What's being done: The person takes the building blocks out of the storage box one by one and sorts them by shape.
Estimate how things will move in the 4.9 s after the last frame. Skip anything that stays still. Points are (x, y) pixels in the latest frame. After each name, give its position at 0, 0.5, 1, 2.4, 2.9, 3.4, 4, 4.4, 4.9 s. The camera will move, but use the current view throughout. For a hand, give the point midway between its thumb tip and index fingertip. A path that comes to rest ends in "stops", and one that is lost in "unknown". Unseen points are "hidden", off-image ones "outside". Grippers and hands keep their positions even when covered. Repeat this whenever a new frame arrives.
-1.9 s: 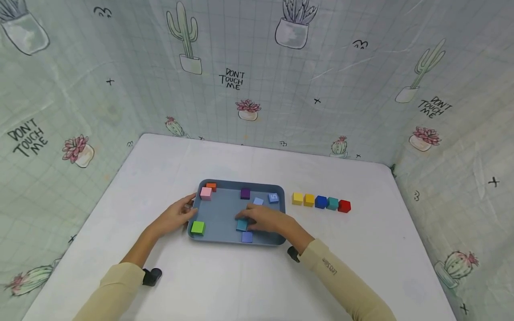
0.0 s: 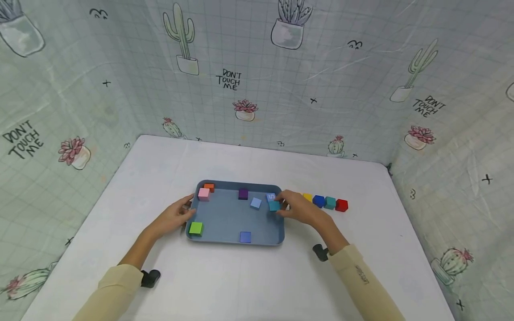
flat teal square block: (275, 206) (288, 203) (301, 210) (295, 216) stops
right hand: (275, 209) (288, 208) (301, 214) (296, 217) (284, 208) (262, 203) (256, 204) stops

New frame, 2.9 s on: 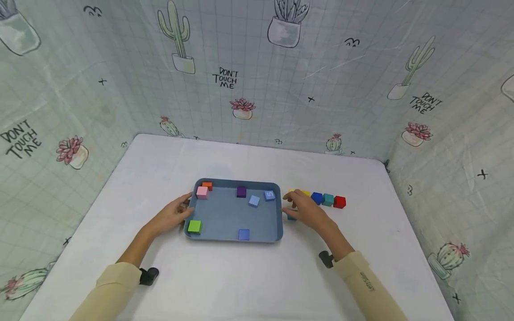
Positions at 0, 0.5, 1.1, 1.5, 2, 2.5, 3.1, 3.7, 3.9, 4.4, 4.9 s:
plain light blue square block: (254, 201) (254, 201) (254, 201) (253, 201) (252, 202) (252, 201) (257, 200) (268, 195) (272, 194) (286, 192) (297, 201)
right hand: (282, 206) (260, 202) (254, 202) (253, 203) (252, 204) (253, 203) (257, 202) (268, 198) (274, 196) (286, 195) (298, 203)

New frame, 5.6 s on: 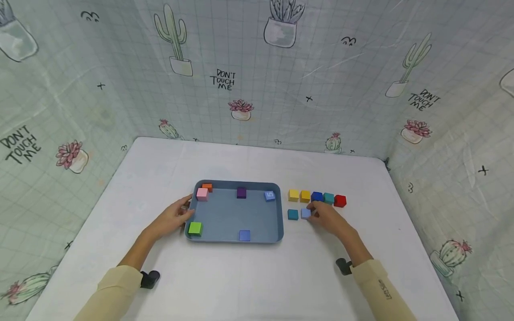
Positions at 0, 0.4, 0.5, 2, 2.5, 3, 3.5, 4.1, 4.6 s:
right hand: (305, 215) (306, 216) (306, 216) (267, 197) (266, 195) (267, 194) (267, 195) (269, 194) (273, 195)

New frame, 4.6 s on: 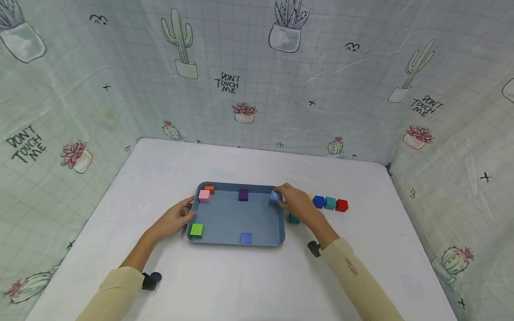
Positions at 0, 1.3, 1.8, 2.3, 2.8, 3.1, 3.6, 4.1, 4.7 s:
light blue block with white marking: (275, 196) (298, 207) (309, 212) (318, 215) (321, 218) stops
right hand: (275, 198) (297, 209) (309, 213) (317, 218) (320, 221) (319, 222) (319, 219) (308, 211) (284, 202)

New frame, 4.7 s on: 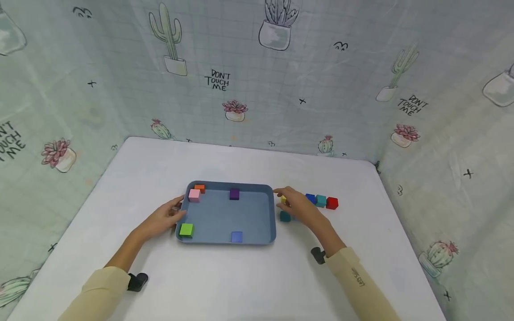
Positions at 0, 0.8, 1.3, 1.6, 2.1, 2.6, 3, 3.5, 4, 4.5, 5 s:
right hand: (274, 200) (251, 195) (244, 187) (240, 185) (235, 190) (234, 193) (235, 198) (235, 200) (235, 198) (235, 198) (243, 192)

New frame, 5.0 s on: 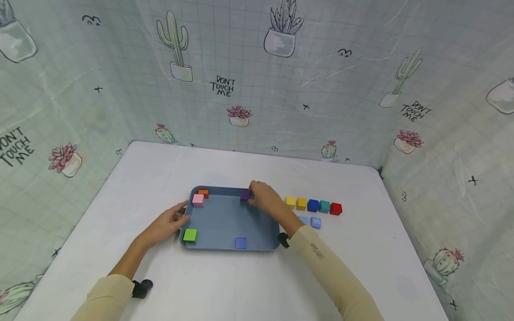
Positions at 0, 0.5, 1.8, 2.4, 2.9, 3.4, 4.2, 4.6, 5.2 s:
dark purple cube: (245, 195) (251, 197) (281, 202) (294, 205) (308, 209) (325, 214) (327, 222) (327, 223) hidden
right hand: (247, 197) (253, 199) (283, 205) (296, 207) (311, 211) (328, 217) (330, 226) (330, 223) (307, 212)

